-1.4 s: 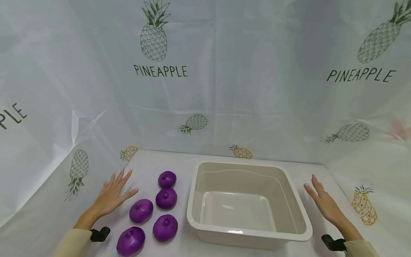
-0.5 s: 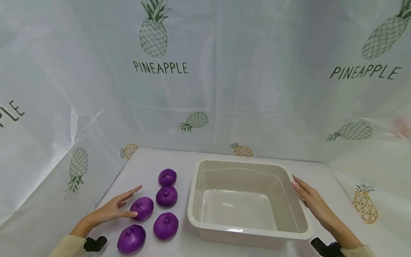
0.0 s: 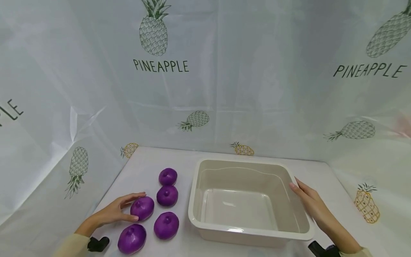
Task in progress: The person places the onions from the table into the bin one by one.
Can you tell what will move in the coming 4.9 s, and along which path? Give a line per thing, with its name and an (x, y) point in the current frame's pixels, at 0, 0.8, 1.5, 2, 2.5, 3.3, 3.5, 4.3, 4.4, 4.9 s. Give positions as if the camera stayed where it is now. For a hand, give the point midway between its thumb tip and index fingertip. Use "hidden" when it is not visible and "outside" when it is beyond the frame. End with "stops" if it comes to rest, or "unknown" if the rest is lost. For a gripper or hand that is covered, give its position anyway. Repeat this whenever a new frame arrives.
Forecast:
purple onion: (143, 208) (144, 203) (159, 183) (181, 169) (209, 166) (257, 189) (267, 200) (277, 218) (277, 220) (274, 223)
left hand: (139, 209) (140, 203) (156, 183) (179, 169) (209, 166) (260, 190) (270, 201) (281, 223) (282, 226) (278, 231)

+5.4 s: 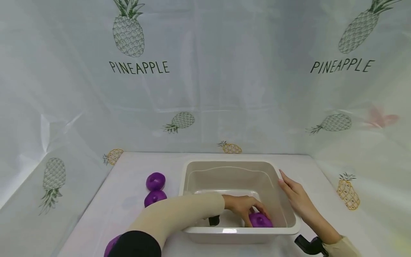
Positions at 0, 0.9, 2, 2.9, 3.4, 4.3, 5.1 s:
purple onion: (155, 181) (155, 181) (155, 181) (154, 181) (154, 181) (152, 174) (165, 157)
left hand: (264, 229) (246, 182) (156, 166) (153, 181) (157, 182) (155, 174) (169, 157)

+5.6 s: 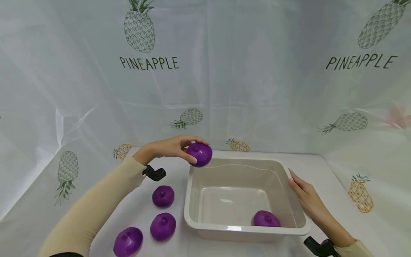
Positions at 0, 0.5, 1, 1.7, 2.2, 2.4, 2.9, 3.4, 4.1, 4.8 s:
purple onion: (199, 154) (234, 163) (253, 175) (263, 194) (262, 194) (262, 195) (264, 197) (260, 199) stops
left hand: (203, 154) (241, 163) (261, 175) (271, 195) (270, 197) (270, 198) (272, 200) (269, 197) (246, 166) (191, 152)

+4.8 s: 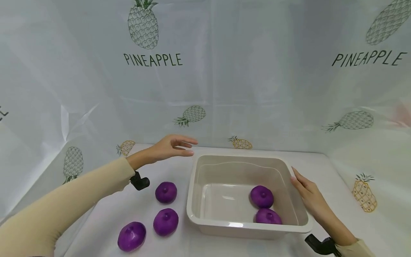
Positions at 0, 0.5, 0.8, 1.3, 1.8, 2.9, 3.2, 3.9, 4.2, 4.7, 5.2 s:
purple onion: (166, 192) (166, 192) (166, 192) (166, 192) (165, 192) (165, 177) (167, 164) (209, 160) (227, 172) (242, 193) (248, 211)
left hand: (194, 150) (170, 169) (166, 179) (165, 189) (167, 193) (165, 177) (167, 165) (210, 161) (229, 173) (247, 196) (253, 218)

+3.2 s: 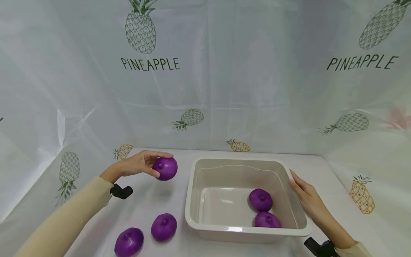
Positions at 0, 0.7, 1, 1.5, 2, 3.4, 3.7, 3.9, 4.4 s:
purple onion: (165, 168) (206, 164) (224, 175) (240, 196) (246, 214) (242, 220) (238, 220) stops
left hand: (165, 169) (208, 164) (227, 176) (245, 199) (251, 221) (246, 228) (246, 216) (243, 200) (210, 176)

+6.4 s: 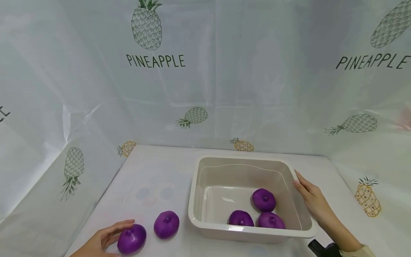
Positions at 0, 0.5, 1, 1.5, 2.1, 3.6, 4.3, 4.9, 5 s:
purple onion: (132, 239) (133, 239) (131, 237) (131, 219) (162, 191) (226, 206) (226, 215) (223, 216) (221, 216)
left hand: (126, 242) (129, 240) (127, 238) (124, 220) (156, 191) (227, 211) (226, 225) (222, 226) (221, 226)

